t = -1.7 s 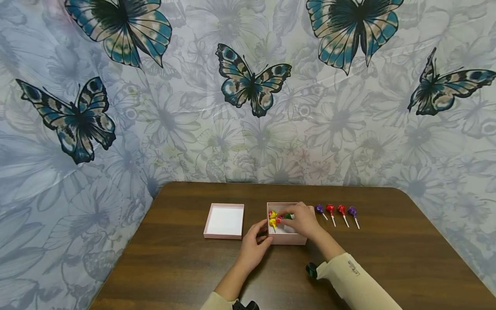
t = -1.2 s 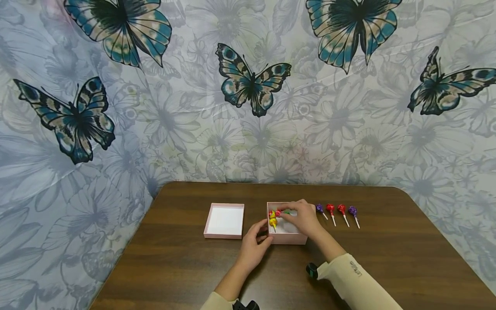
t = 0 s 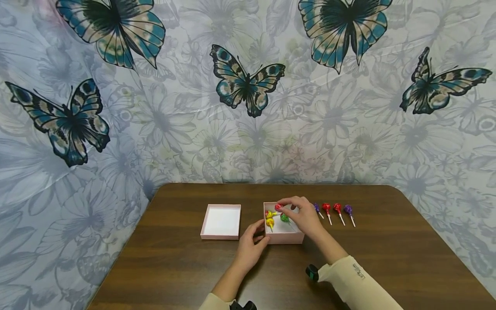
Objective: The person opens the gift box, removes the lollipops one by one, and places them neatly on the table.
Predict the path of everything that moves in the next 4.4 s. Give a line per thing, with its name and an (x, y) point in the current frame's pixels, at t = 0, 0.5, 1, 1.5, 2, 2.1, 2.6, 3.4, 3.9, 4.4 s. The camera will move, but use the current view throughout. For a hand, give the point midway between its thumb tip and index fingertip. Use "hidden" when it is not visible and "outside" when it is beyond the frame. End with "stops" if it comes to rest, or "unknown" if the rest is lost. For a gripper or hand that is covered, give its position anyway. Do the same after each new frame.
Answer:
pink lollipop: (280, 209) (296, 203) (317, 200) (341, 199) (356, 200) (358, 201) (362, 207) (362, 211) stops
right hand: (279, 207) (298, 201) (318, 198) (342, 196) (358, 198) (361, 199) (364, 203) (365, 208) stops

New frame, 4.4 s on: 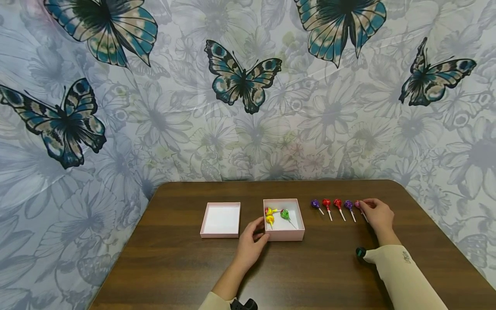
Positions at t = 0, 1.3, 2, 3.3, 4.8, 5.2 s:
right hand: (364, 203) (368, 198) (339, 185) (277, 214) (272, 232) (273, 232)

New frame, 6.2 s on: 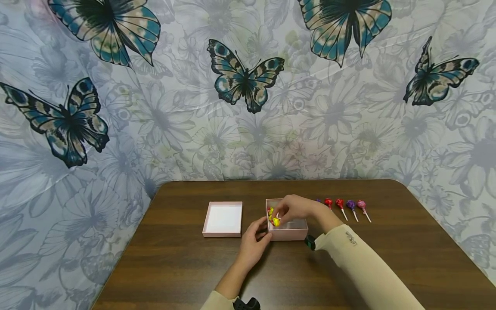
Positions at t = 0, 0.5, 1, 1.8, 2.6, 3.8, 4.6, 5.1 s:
yellow lollipop: (276, 221) (282, 213) (289, 205) (311, 204) (342, 212) (374, 231) stops
right hand: (276, 224) (283, 214) (290, 206) (311, 205) (344, 214) (376, 231) stops

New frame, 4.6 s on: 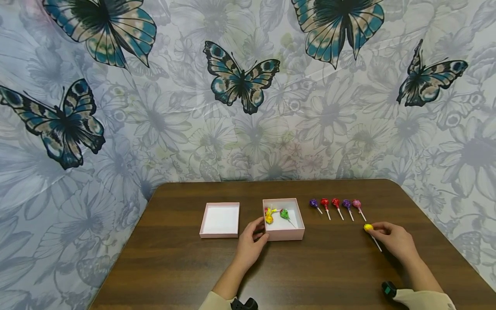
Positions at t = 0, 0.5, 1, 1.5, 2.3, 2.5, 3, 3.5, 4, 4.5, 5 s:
right hand: (373, 230) (373, 229) (376, 226) (372, 215) (349, 207) (342, 206) (323, 205) (305, 203) (292, 205) (278, 205) (270, 208)

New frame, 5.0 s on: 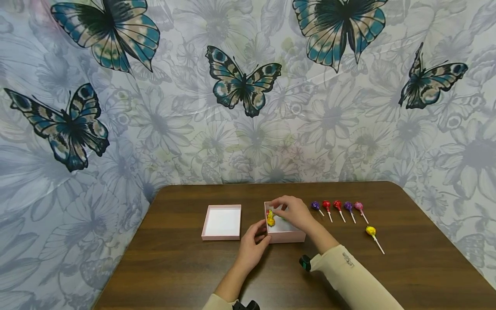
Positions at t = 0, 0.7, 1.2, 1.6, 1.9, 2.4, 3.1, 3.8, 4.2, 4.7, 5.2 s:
yellow lollipop: (270, 221) (273, 222) (275, 220) (278, 216) (282, 212) (294, 208) (309, 209) (326, 215) (338, 219) (349, 225) (355, 229)
right hand: (271, 210) (278, 214) (282, 214) (288, 210) (294, 208) (308, 206) (325, 212) (345, 221) (357, 226) (367, 231) (372, 236)

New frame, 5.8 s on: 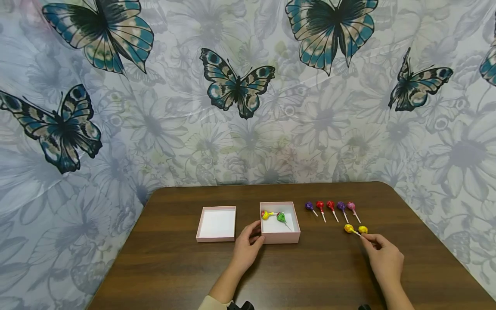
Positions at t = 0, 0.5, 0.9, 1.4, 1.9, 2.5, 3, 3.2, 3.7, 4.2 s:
right hand: (364, 239) (364, 244) (362, 248) (358, 251) (358, 250) (360, 246) (360, 241) (357, 234) (346, 221) (330, 210)

